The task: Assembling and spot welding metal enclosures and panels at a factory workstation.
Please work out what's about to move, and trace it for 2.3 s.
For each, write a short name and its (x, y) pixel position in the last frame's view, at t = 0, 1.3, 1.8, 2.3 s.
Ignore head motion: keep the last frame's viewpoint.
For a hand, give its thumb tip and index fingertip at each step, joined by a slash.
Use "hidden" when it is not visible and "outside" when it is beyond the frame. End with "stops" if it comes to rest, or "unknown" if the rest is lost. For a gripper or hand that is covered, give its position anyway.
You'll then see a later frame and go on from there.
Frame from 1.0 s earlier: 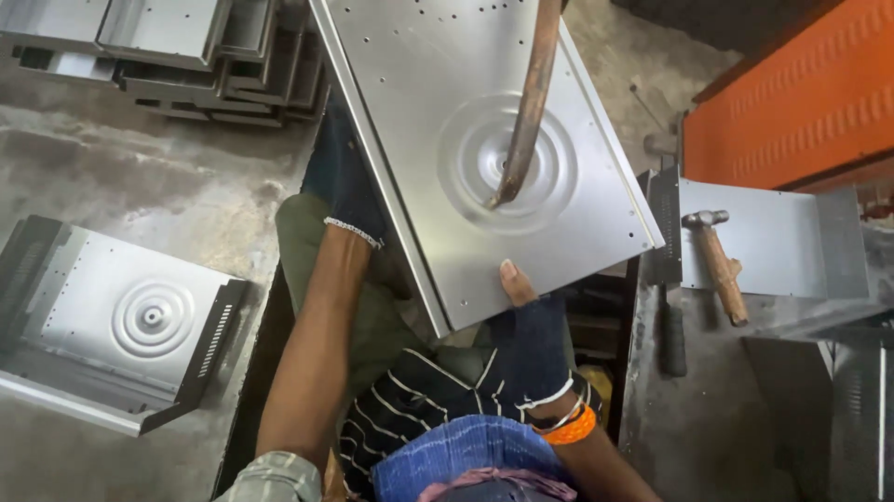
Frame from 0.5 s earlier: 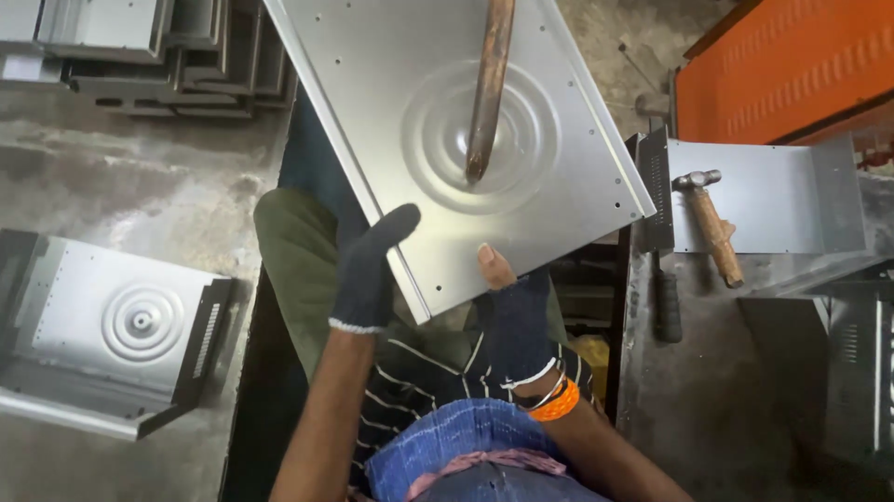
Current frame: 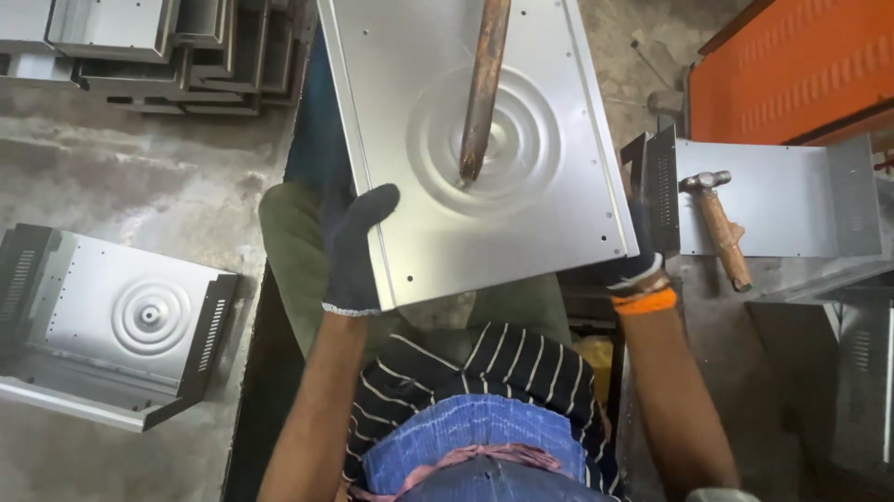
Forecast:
flat silver metal panel with embossed rings: (472, 98) (463, 86) (442, 97) (526, 120)
left hand: (392, 193)/(377, 135) (427, 204)/(451, 184) (457, 233)/(417, 210) (341, 141)/(341, 105)
right hand: (625, 199)/(607, 176) (708, 61)/(658, 58) (569, 194)/(556, 173) (664, 181)/(649, 154)

